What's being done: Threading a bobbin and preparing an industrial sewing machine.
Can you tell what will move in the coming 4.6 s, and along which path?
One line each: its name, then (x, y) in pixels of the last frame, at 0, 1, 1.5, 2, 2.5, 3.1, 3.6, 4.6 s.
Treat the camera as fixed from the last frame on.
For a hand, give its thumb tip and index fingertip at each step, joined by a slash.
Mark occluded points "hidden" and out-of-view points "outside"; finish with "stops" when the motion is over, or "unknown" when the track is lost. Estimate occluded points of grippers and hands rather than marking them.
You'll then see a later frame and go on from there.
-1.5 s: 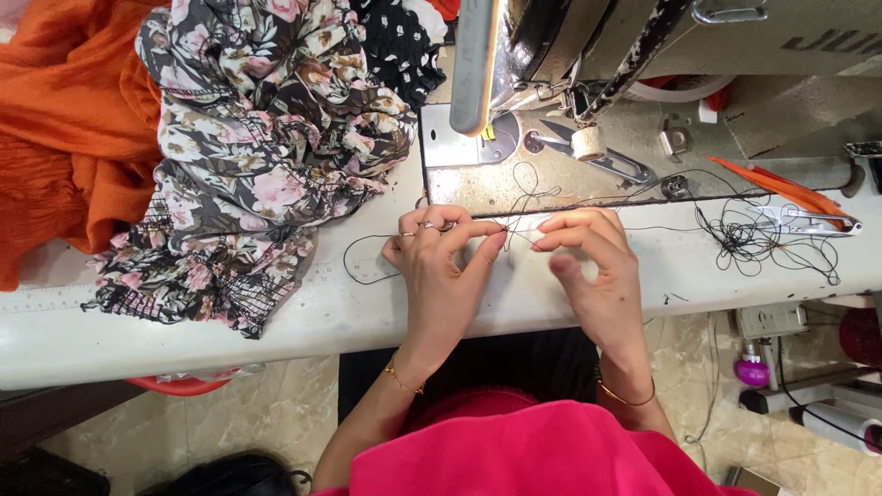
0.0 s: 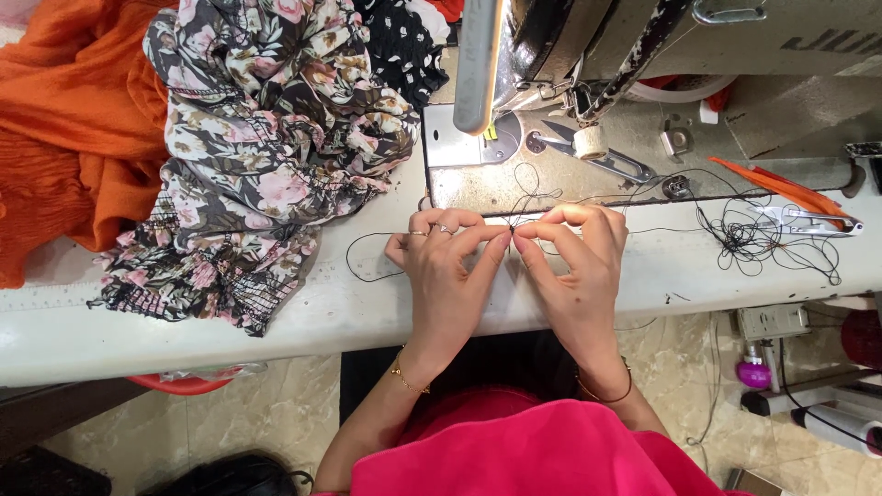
tangled length of black thread: (514, 225) (515, 225) (516, 226) (521, 230) (522, 230) (538, 220) (543, 225) (544, 243)
left hand: (507, 241)/(503, 238) (509, 242)/(502, 246) (510, 243)/(503, 251) (509, 244)/(499, 247) (515, 247)/(508, 247) (503, 252)/(496, 254) (514, 257)/(506, 257) (530, 258)/(522, 254)
right hand: (521, 241)/(525, 230) (528, 239)/(532, 233) (522, 241)/(528, 235) (564, 225)/(569, 221) (525, 244)/(528, 230) (593, 213)/(606, 203) (598, 241)/(594, 219) (544, 248)/(546, 240)

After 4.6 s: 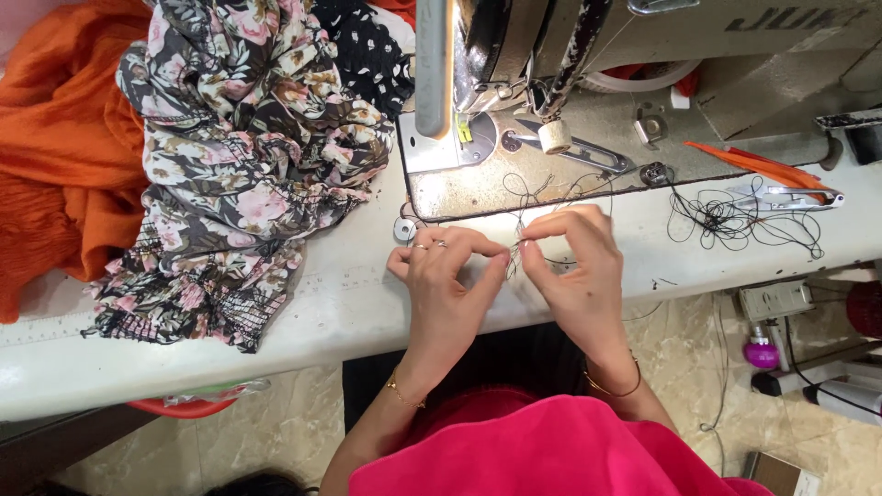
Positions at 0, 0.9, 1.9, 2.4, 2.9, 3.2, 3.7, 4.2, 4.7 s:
tangled length of black thread: (520, 245) (519, 257) (513, 245) (511, 244) (512, 248) (504, 243) stops
left hand: (508, 261)/(499, 257) (511, 266)/(507, 238) (506, 256)/(502, 246) (510, 258)/(502, 250) (496, 258)/(491, 255) (499, 262)/(494, 259) (502, 256)/(497, 246) (497, 254)/(490, 254) (501, 258)/(495, 255)
right hand: (520, 250)/(522, 243) (523, 232)/(515, 215) (522, 253)/(522, 238) (520, 254)/(523, 243) (563, 227)/(562, 219) (516, 246)/(514, 235) (510, 253)/(515, 244) (528, 247)/(532, 238) (510, 251)/(514, 238)

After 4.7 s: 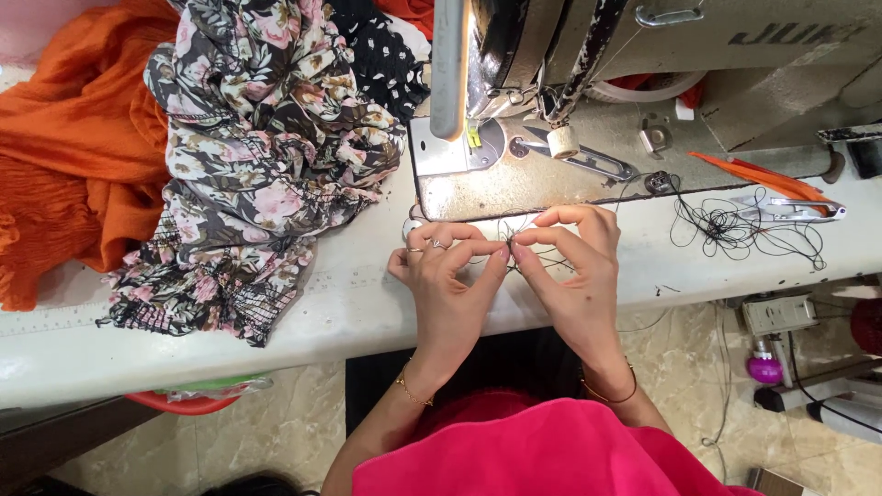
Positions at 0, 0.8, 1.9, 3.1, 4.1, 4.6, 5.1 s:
small metal bobbin: (413, 229) (413, 229) (413, 229) (413, 229) (394, 241) (385, 246) hidden
tangled length of black thread: (511, 242) (505, 254) (509, 242) (494, 243) (530, 242) stops
left hand: (506, 258)/(500, 256) (455, 258)/(460, 259) (456, 255)/(440, 202) (473, 261)/(471, 252) (458, 255)/(448, 221) (393, 251)/(384, 232) (453, 252)/(441, 233)
right hand: (515, 252)/(519, 239) (578, 216)/(568, 218) (753, 205)/(690, 133) (517, 252)/(518, 239) (571, 233)/(581, 225) (583, 226)/(585, 219) (563, 223)/(565, 220)

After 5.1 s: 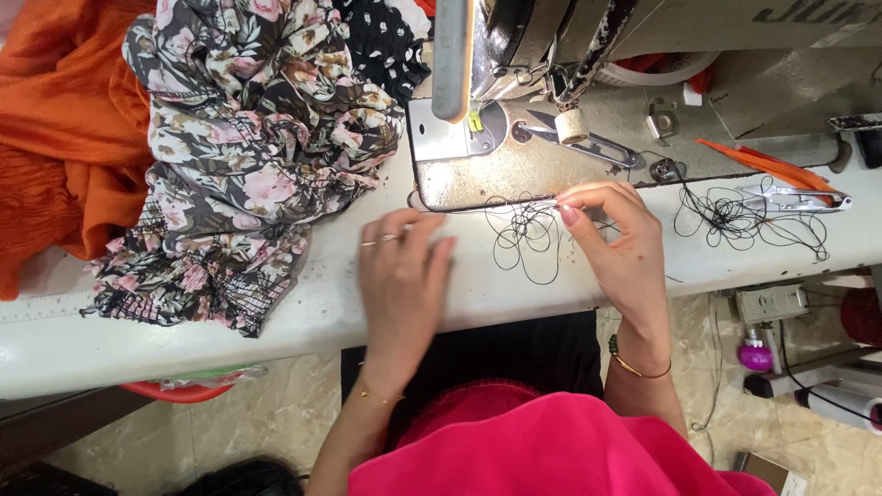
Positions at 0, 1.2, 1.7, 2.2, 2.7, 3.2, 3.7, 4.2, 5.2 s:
small metal bobbin: hidden (396, 224) (396, 224) (396, 224) (396, 224) (396, 224) (396, 224) (392, 210) (316, 171)
tangled length of black thread: (528, 230) (509, 229) (499, 228) (496, 230) (482, 239) (475, 245) (495, 243) (500, 247) (509, 218)
left hand: (449, 240)/(438, 221) (503, 237)/(498, 232) (499, 248)/(490, 245) (490, 247)/(485, 251) (469, 260)/(464, 261) (480, 282)/(476, 279) (452, 262)/(444, 236) (409, 222)/(390, 203) (324, 181)/(304, 160)
right hand: (565, 211)/(567, 208) (517, 231)/(520, 219) (506, 235)/(511, 227) (504, 240)/(509, 230) (548, 216)/(556, 206) (496, 257)/(495, 241) (525, 232)/(524, 223) (562, 218)/(560, 215) (534, 184)/(535, 183)

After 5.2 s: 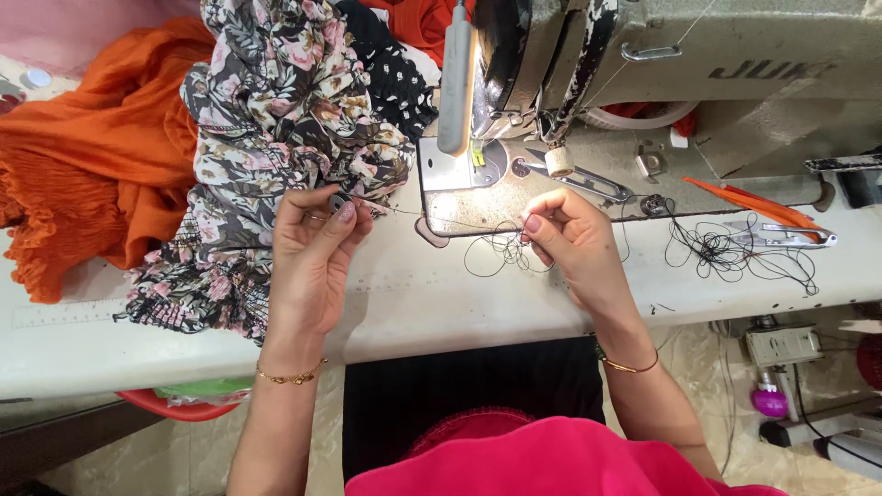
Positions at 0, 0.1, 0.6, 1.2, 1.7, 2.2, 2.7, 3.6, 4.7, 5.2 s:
small metal bobbin: (339, 204) (341, 203) (441, 223) (486, 221) (499, 232) (500, 234) (506, 240) hidden hidden (584, 257)
tangled length of black thread: (506, 248) (505, 247) (505, 248) (509, 250) (507, 251) (505, 255) (508, 263) (434, 256) (442, 246) (440, 246)
left hand: (345, 213)/(329, 195) (347, 213)/(332, 195) (447, 227)/(442, 217) (480, 225)/(481, 214) (490, 238)/(490, 227) (488, 237)/(495, 224) (490, 236)/(496, 233) (334, 213)/(332, 211) (404, 200)/(412, 205) (403, 184)/(397, 178)
right hand: (528, 219)/(530, 218) (528, 218)/(529, 217) (528, 215)/(527, 215) (527, 216)/(526, 216) (513, 222)/(533, 221) (510, 229)/(506, 215) (497, 260)/(498, 220) outside (492, 272)/(503, 268) (545, 254)/(544, 248)

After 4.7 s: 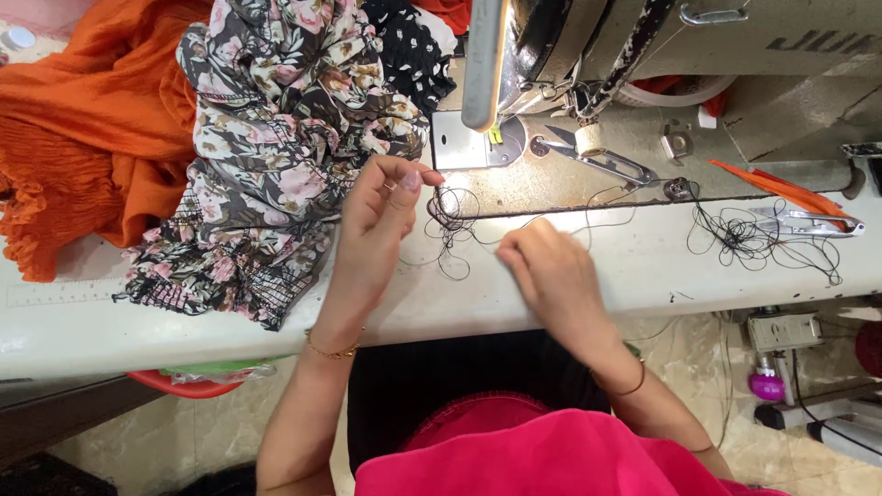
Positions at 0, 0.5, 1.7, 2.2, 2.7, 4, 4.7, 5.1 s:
small metal bobbin: hidden (597, 242) (683, 221) hidden hidden (591, 200) (586, 205) (608, 194)
tangled length of black thread: (449, 227) (447, 228) (554, 204) (552, 230) (522, 203) (527, 185) (537, 182) (542, 183)
left hand: (411, 177)/(418, 183) (412, 160)/(404, 153) (390, 195)/(381, 204) (537, 228)/(544, 200) (520, 176)/(522, 193) (514, 179)/(519, 184) (530, 183)/(526, 176) (530, 182)/(519, 180)
right hand: (500, 256)/(511, 251) (556, 239)/(555, 231) (702, 184)/(697, 187) (618, 182)/(617, 180) (669, 163)/(672, 159) (555, 184)/(558, 182) (547, 189)/(551, 185) (572, 175)/(577, 170)

